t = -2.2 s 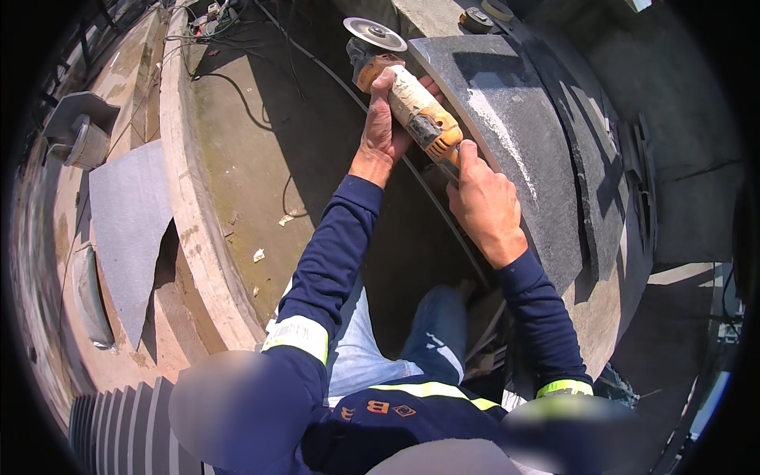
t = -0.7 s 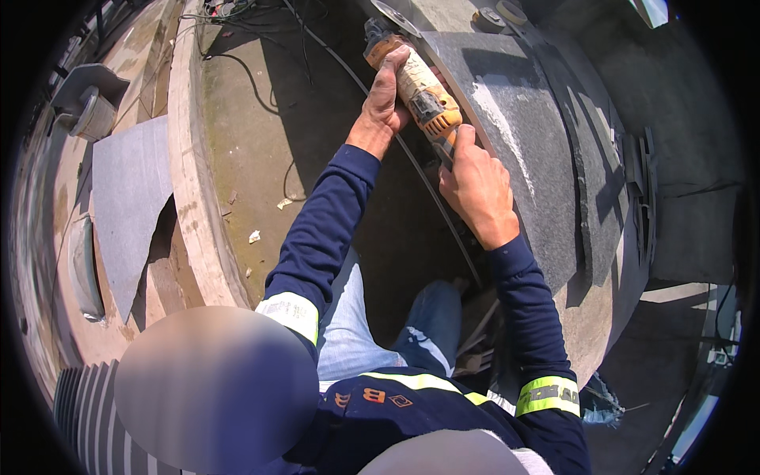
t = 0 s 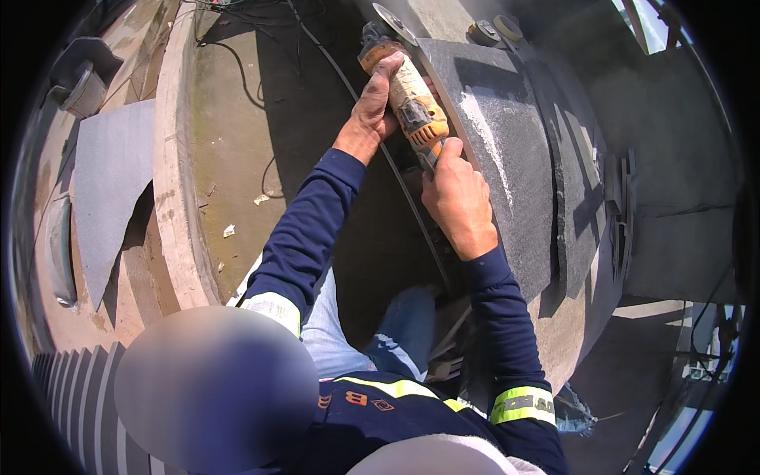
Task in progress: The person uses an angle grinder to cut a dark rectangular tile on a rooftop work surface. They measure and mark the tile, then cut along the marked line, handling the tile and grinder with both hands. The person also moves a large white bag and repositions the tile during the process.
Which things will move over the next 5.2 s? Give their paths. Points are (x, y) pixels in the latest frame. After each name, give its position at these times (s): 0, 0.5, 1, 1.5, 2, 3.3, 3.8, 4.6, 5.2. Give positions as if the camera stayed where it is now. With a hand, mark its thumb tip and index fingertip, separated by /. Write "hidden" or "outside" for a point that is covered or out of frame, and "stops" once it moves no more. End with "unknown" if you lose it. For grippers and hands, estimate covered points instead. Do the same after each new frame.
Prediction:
orange angle grinder: (411, 97) (408, 98) (414, 108) (410, 100) (408, 94) (411, 102) (413, 110) (356, 149) (328, 188)
dark tile offcut with jagged edge: (570, 164) (570, 164) (570, 164) (570, 164) (570, 164) (570, 164) (570, 164) (573, 191) (569, 173)
left hand: (398, 54)/(410, 61) (409, 70)/(416, 73) (415, 84)/(421, 85) (412, 72)/(419, 75) (411, 66)/(415, 69) (413, 70)/(420, 70) (416, 81)/(422, 83) (351, 110)/(366, 104) (318, 157)/(333, 145)
right hand: (432, 175)/(450, 157) (433, 174)/(450, 156) (437, 192)/(456, 172) (435, 176)/(450, 157) (433, 170)/(448, 150) (431, 180)/(447, 158) (435, 193)/(452, 170) (558, 280)/(591, 273) (542, 231)/(568, 237)

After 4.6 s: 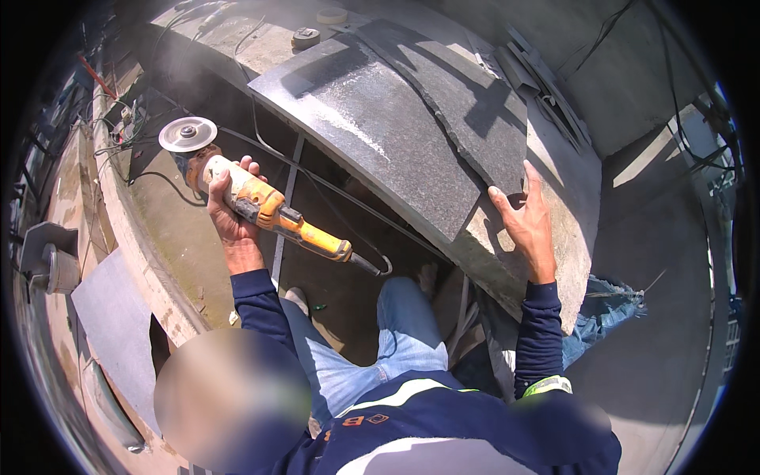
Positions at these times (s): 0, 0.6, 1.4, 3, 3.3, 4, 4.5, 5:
orange angle grinder: (247, 197) (245, 237) (278, 194) (276, 147) (281, 147) (274, 138) (275, 137) (265, 128)
dark tile offcut with jagged edge: (461, 101) (440, 89) (417, 92) stops
left hand: (223, 174)/(235, 162) (222, 221)/(231, 205) (263, 172)/(273, 164) (250, 126)/(278, 115) (250, 128)/(280, 115) (248, 119)/(272, 112) (248, 118)/(274, 110) (245, 110)/(264, 104)
right hand: (490, 186)/(523, 157) (427, 155)/(472, 142) (324, 245)/(323, 193) (326, 191)/(327, 165) (331, 194)/(331, 164) (325, 183)/(324, 157) (323, 183)/(322, 156) (313, 171)/(312, 148)

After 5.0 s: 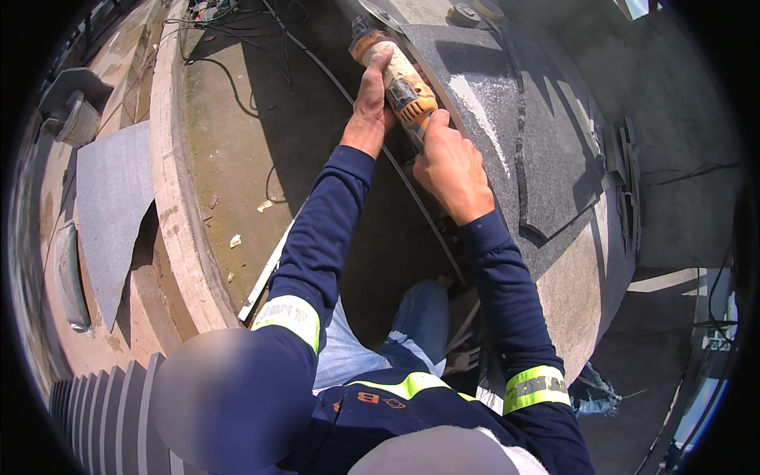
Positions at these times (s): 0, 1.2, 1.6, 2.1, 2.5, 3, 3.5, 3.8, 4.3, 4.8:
orange angle grinder: (400, 81) (415, 114) (406, 96) (401, 86) (405, 93) (415, 115) (406, 90) (405, 89) (418, 118) (413, 108)
left hand: (388, 50)/(402, 55) (402, 77)/(417, 80) (393, 58)/(410, 63) (391, 51)/(404, 56) (391, 63)/(413, 72) (404, 85)/(425, 88) (395, 60)/(413, 66) (396, 60)/(412, 67) (407, 88)/(421, 89) (403, 79)/(417, 82)
right hand: (430, 154)/(441, 130) (443, 192)/(458, 167) (433, 170)/(447, 145) (429, 158)/(442, 134) (430, 167)/(443, 143) (439, 192)/(455, 164) (429, 159)/(443, 134) (428, 159)/(443, 134) (439, 195)/(456, 167) (436, 185)/(452, 158)

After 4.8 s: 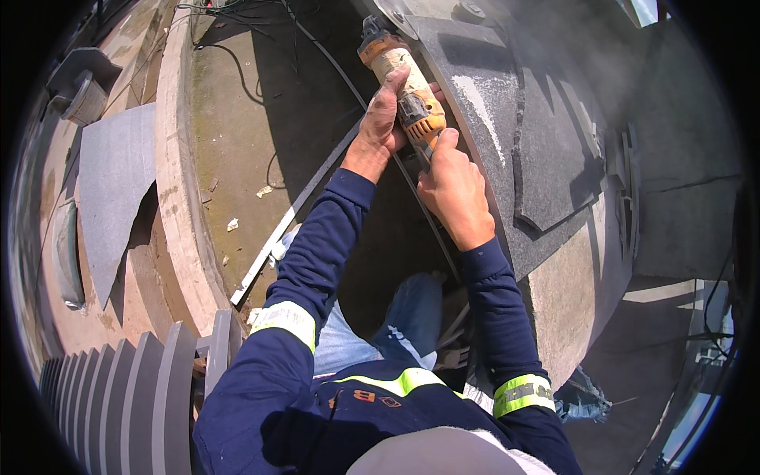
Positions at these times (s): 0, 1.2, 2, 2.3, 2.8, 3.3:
orange angle grinder: (412, 96) (415, 103) (417, 109) (408, 89) (407, 78) (417, 108)
left hand: (404, 67)/(419, 72) (406, 71)/(421, 75) (408, 78)/(423, 82) (401, 61)/(414, 66) (401, 50)/(413, 57) (412, 74)/(421, 76)
right hand: (431, 173)/(448, 146) (436, 178)/(451, 151) (438, 186)/(453, 158) (429, 164)/(445, 138) (427, 147)/(442, 123) (439, 185)/(455, 157)

